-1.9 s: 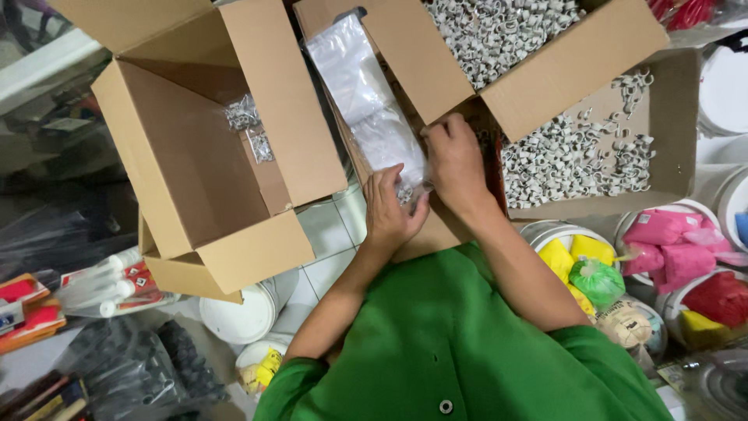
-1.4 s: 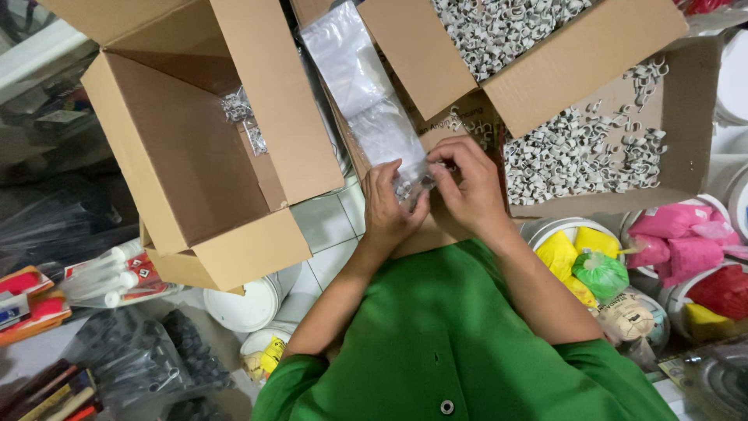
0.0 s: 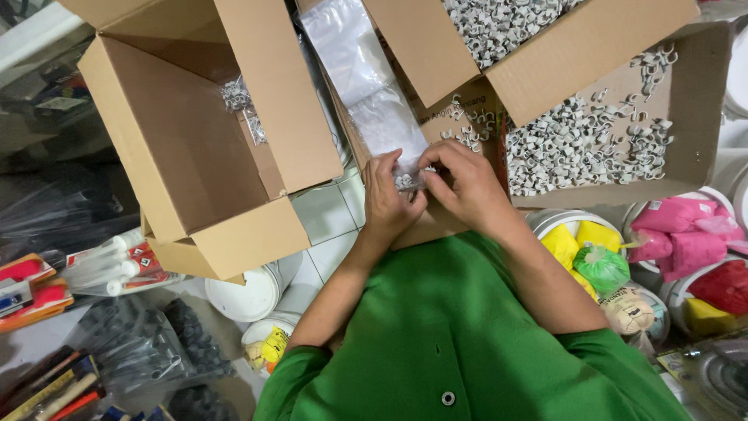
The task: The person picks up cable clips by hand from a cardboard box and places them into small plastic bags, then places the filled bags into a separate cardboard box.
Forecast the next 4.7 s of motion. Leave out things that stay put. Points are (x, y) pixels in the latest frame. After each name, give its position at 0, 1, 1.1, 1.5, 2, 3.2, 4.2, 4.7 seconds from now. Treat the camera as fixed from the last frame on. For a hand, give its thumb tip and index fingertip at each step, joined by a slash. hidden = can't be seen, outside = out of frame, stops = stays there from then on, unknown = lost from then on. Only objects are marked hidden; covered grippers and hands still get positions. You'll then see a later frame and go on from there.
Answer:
small clear plastic bag of cable clips: (408, 180) (409, 191) (407, 191) (418, 193) (411, 172) (397, 180) stops
white cable clip: hidden hidden hidden hidden hidden (437, 143) (438, 140) (461, 132)
left hand: (421, 182)/(398, 149) (398, 160)/(404, 160) (399, 156)/(407, 154) (407, 165)/(424, 157) (380, 159)/(408, 141) (384, 180)/(388, 168) (389, 179)/(392, 156) (391, 184)/(393, 162)
right hand: (425, 176)/(425, 165) (429, 166)/(422, 155) (429, 167)/(418, 156) (428, 167)/(419, 155) (430, 170)/(437, 143) (440, 151)/(439, 133) (437, 145)/(437, 132) (457, 137)/(463, 124)

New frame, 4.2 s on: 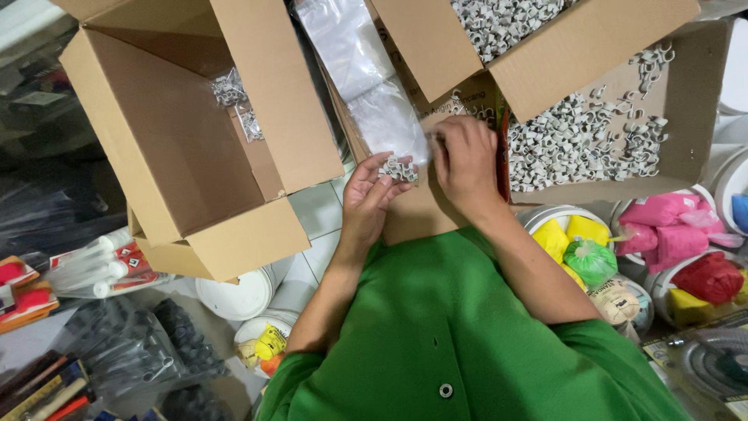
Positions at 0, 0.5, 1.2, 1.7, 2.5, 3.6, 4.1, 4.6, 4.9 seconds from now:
small clear plastic bag of cable clips: (400, 171) (400, 174) (412, 179) (411, 173) (397, 179) (398, 188) (408, 179) (423, 171) (429, 168)
white cable clip: (437, 137) (461, 129) (428, 170) (424, 173) hidden hidden hidden hidden hidden
left hand: (388, 176)/(390, 153) (389, 181)/(391, 159) (395, 185)/(396, 164) (398, 180)/(408, 160) (388, 184)/(391, 162) (389, 195)/(392, 172) (395, 187)/(398, 165) (408, 169)/(412, 165) (413, 171)/(410, 156)
right hand: (436, 141)/(436, 129) (457, 134)/(463, 120) (440, 169)/(434, 149) (429, 171)/(429, 160) (441, 146)/(443, 136) (457, 154)/(465, 140) (464, 167)/(473, 135) (444, 165)/(447, 162) (455, 154)/(478, 138)

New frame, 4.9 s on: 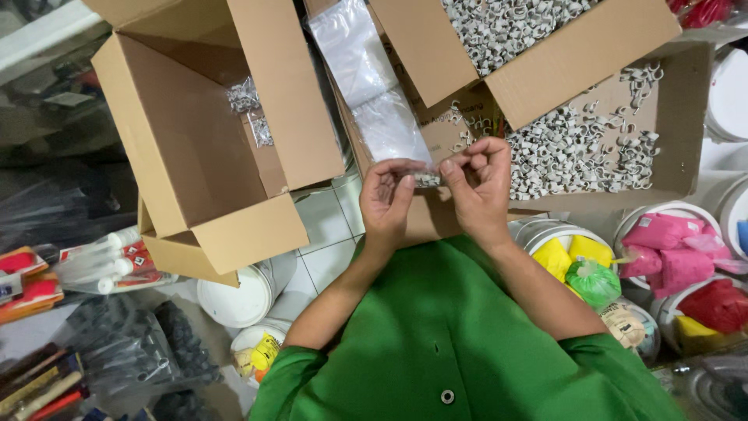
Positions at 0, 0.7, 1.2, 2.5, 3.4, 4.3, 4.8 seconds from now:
small clear plastic bag of cable clips: (424, 177) (413, 186) (432, 174) (287, 197) (214, 176) (179, 95) (192, 66)
left hand: (409, 179)/(407, 165) (387, 184)/(385, 168) (415, 190)/(407, 164) (274, 210)/(270, 189) (222, 205)/(215, 171) (122, 148)/(107, 116) (132, 148)/(122, 117)
right hand: (449, 165)/(472, 151) (435, 176)/(430, 164) (452, 173)/(445, 153) (319, 206)/(321, 175) (243, 186)/(239, 176) (186, 97)/(188, 92) (202, 76)/(199, 73)

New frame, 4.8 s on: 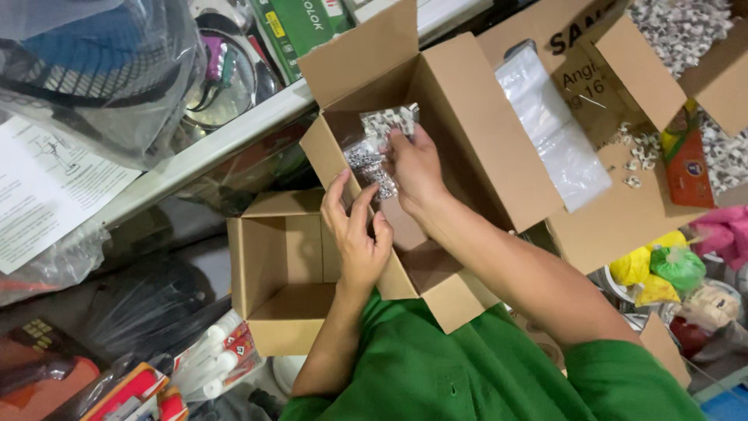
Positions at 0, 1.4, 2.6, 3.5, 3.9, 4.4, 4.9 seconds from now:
small clear plastic bag of cable clips: (390, 125) (375, 147) (380, 139) (474, 146) stops
small clear plastic bag: hidden hidden hidden (641, 152) (641, 152) (623, 149) (631, 155)
left hand: (378, 216)/(375, 187) (375, 213)/(372, 183) (378, 210)/(366, 176) (476, 268)/(458, 234) (575, 197)/(576, 171) (551, 179)/(548, 169) (557, 175)/(556, 170)
right hand: (395, 133)/(390, 131) (377, 170)/(377, 172) (356, 162)/(360, 159) (620, 198)/(629, 186) (584, 203)/(590, 180) (580, 191)/(584, 178) (583, 193)/(584, 183)

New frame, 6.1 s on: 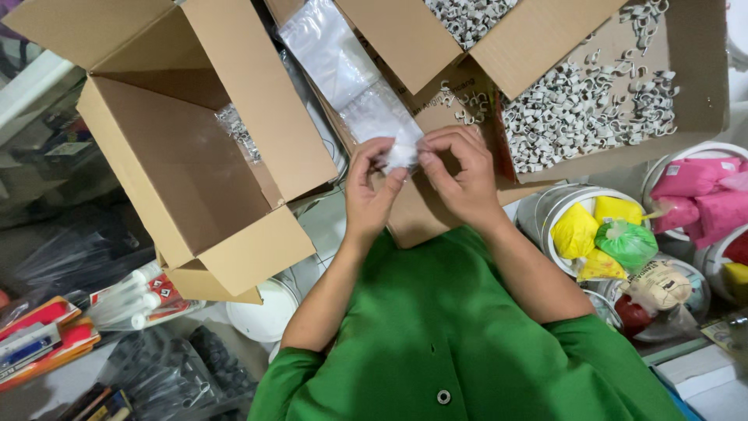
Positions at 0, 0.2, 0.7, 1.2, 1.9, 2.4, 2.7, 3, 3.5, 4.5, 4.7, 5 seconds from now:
small clear plastic bag: (394, 143) (405, 158) (420, 177) (421, 165) (402, 203) (406, 187) (408, 186) (401, 204) (400, 222) (418, 191) (423, 185) (423, 193)
left hand: (405, 171)/(391, 144) (401, 169)/(401, 166) (403, 177)/(402, 178) (388, 168)/(387, 167) (392, 188)/(381, 197) (396, 188)/(386, 155) (396, 180)/(397, 161) (397, 178)/(394, 171) (405, 185)/(407, 180) (401, 203)/(406, 191) (399, 189)/(401, 180) (428, 207)/(404, 156)
right hand: (423, 156)/(428, 151) (424, 163)/(426, 162) (431, 165)/(437, 133) (469, 177)/(486, 123) (398, 211)/(399, 182) (423, 182)/(427, 169) (421, 179)/(419, 171) (405, 217)/(399, 200) (404, 227)/(397, 210) (425, 201)/(440, 198) (430, 197)/(430, 193) (421, 206)/(427, 203)

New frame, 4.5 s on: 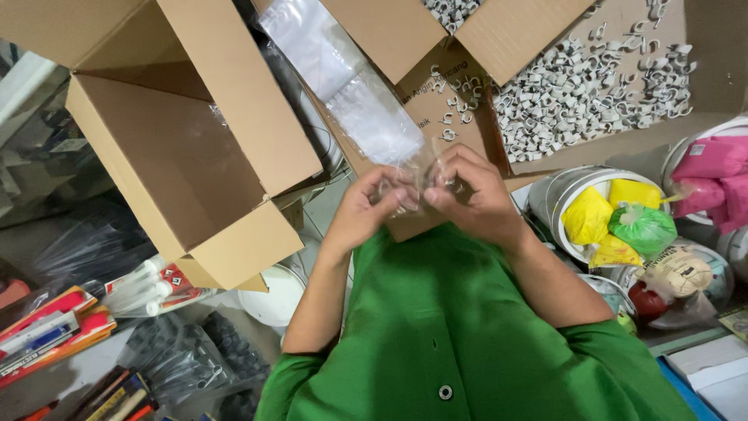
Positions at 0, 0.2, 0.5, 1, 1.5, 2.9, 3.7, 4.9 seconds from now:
white cable clip: (449, 134) (449, 134) (449, 134) (449, 134) (449, 133) (429, 161) hidden hidden
white cable clip: hidden hidden hidden hidden hidden (434, 122) (431, 120) (434, 147)
left hand: (404, 194)/(409, 182) (402, 179)/(405, 170) (431, 198)/(404, 146) (408, 186)/(384, 145) (412, 183)/(389, 143) (420, 184)/(397, 149) (422, 180)/(392, 153) (423, 181)/(392, 154)
right hand: (427, 192)/(442, 190) (432, 188)/(432, 184) (423, 197)/(430, 194) (452, 149)/(458, 118) (453, 142)/(456, 121) (442, 161)/(445, 154) (440, 144)/(432, 120) (436, 153)/(438, 140)

